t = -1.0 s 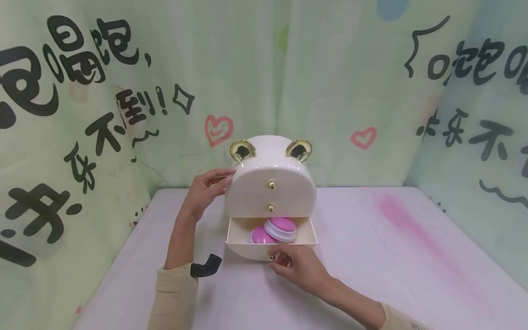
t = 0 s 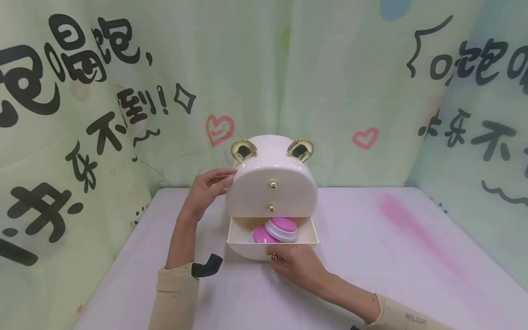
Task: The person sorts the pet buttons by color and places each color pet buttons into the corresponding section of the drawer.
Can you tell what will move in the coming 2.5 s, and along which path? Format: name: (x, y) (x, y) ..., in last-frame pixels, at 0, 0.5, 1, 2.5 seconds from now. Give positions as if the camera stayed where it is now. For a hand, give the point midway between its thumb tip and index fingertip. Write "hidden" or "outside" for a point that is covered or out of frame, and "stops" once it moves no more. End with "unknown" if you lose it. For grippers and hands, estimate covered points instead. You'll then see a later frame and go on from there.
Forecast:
white drawer with gold knob: (272, 244) (272, 240) (272, 232) (271, 224)
right hand: (279, 257) (280, 252) (280, 240) (275, 229)

